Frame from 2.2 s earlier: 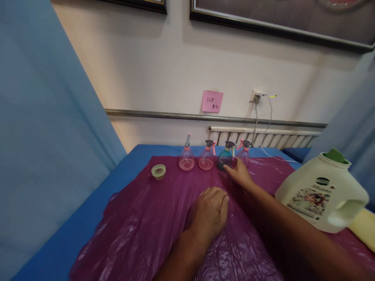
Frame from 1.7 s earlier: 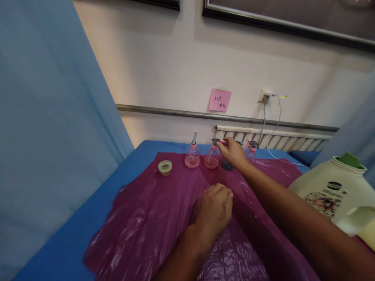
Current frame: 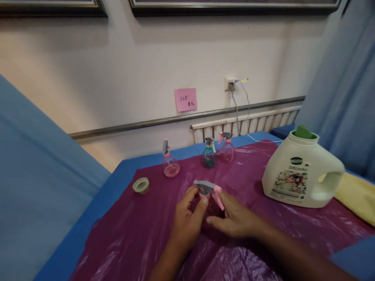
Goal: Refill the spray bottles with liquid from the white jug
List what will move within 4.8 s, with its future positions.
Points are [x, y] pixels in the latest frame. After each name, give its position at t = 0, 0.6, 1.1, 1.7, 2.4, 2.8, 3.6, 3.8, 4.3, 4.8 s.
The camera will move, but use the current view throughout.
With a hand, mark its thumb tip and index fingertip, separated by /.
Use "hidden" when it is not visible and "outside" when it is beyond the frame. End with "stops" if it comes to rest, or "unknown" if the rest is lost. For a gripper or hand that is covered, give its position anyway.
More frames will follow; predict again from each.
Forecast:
grey and pink spray head with tube: [206, 188] [199, 188] [198, 189] [205, 185] [187, 178] [155, 176] [153, 227] [149, 232] [140, 235] [140, 235]
left hand: [207, 197]/[208, 190] [202, 197]/[189, 178] [199, 197]/[186, 179] [201, 196]/[191, 180] [194, 188]/[187, 181] [170, 183]/[159, 181] [145, 228]/[152, 218] [139, 234]/[149, 225] [144, 234]/[151, 206] unknown
right hand: [208, 219]/[201, 193] [205, 222]/[196, 192] [205, 223]/[196, 194] [207, 222]/[198, 195] [206, 221]/[203, 193] [206, 221]/[203, 192] [207, 221]/[204, 193] [207, 222]/[204, 194] [206, 223]/[203, 191] [234, 192]/[227, 172]

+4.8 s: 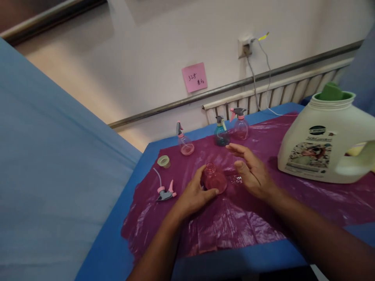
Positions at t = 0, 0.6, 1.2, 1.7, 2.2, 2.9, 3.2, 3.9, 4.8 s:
clear pink spray bottle: [214, 176] [212, 174] [206, 172] [203, 173] [201, 176] [192, 174] [196, 167] [196, 164] [196, 163]
white jug with green spout: [322, 140] [322, 140] [321, 142] [313, 134] [278, 153] [273, 158] [270, 158] stops
right hand: [234, 163]/[230, 146] outside [348, 145]/[349, 147] [346, 127]/[340, 123] [291, 137]/[274, 130] [281, 140]/[272, 135] [275, 139]/[268, 135] [272, 139]/[269, 138] [267, 141]/[265, 140]

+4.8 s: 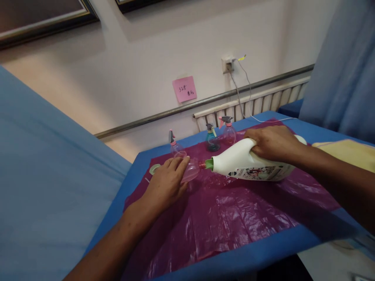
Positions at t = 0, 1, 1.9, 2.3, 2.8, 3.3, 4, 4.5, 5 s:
left hand: [184, 180]/[190, 159] [182, 183]/[190, 161] [180, 182]/[192, 161] [180, 179]/[192, 161] [180, 176]/[194, 160] [180, 174]/[194, 160] [182, 173]/[194, 158] stops

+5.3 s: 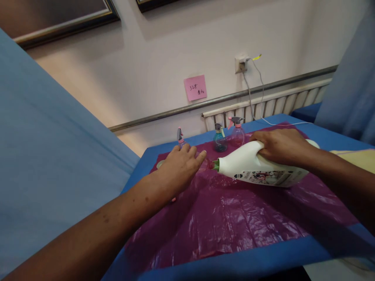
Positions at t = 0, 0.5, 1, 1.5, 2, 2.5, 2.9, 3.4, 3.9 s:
clear pink spray bottle: [203, 165] [204, 166] [206, 163] [209, 163] hidden hidden hidden [204, 156] [199, 164]
white jug with green spout: [262, 165] [262, 164] [263, 165] [263, 164] [263, 163] [264, 163] [265, 163] [271, 160] [283, 156]
left hand: [190, 168]/[204, 154] [191, 168]/[205, 154] [193, 164]/[207, 153] [198, 162]/[209, 154] [205, 160]/[210, 158] [210, 158]/[213, 158] [210, 157]/[214, 157] [190, 160]/[208, 144] [205, 173]/[198, 152]
right hand: [258, 149]/[254, 147] [258, 148]/[256, 148] [259, 148]/[255, 146] [258, 148]/[253, 147] [258, 147]/[253, 146] [258, 147]/[253, 144] [259, 146]/[254, 144] [270, 143]/[260, 138] [296, 140]/[283, 134]

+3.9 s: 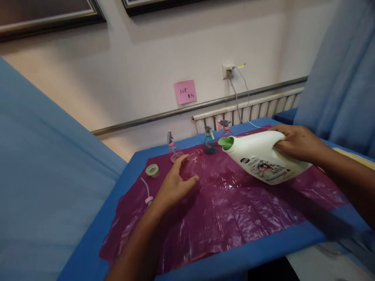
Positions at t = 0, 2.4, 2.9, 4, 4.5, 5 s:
clear pink spray bottle: [190, 168] [191, 190] [195, 185] stops
grey and pink spray head with tube: [149, 201] [152, 175] [202, 141] [202, 168] [201, 165] [201, 162]
white jug with green spout: [267, 157] [297, 159] stops
left hand: [196, 177]/[189, 156] [209, 191]/[202, 176] [207, 192]/[197, 174] [208, 194]/[200, 174] stops
right hand: [277, 142]/[266, 137] [147, 178]/[141, 177] [195, 149]/[201, 140] [197, 173]/[199, 168] unknown

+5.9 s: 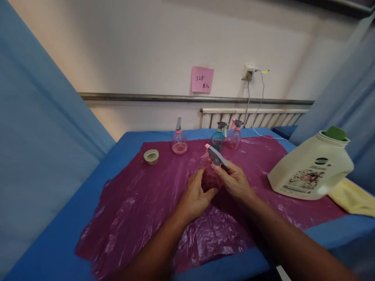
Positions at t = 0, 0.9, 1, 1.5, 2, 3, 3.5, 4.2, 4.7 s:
clear pink spray bottle: [211, 179] [211, 179] [212, 179] [213, 164] [201, 144] stops
grey and pink spray head with tube: [216, 156] [214, 157] [214, 157] [219, 142] [204, 124] [200, 127] stops
clear pink spray bottle: [179, 142] [179, 142] [179, 142] [179, 142] [179, 142] [178, 146] [191, 163] [206, 175] [207, 177]
left hand: [214, 190]/[207, 169] [215, 189]/[206, 168] [214, 189]/[207, 168] [210, 179]/[198, 161] [193, 171]/[197, 173] [188, 170]/[190, 166] [198, 174]/[179, 157] [214, 190]/[203, 170] [215, 191]/[203, 170]
right hand: [214, 167]/[210, 161] [214, 167]/[211, 161] [212, 167]/[214, 164] [215, 154]/[215, 151] [201, 132]/[203, 132] [173, 136]/[179, 134] [184, 151]/[191, 149] [205, 170]/[207, 160] [204, 168]/[208, 163]

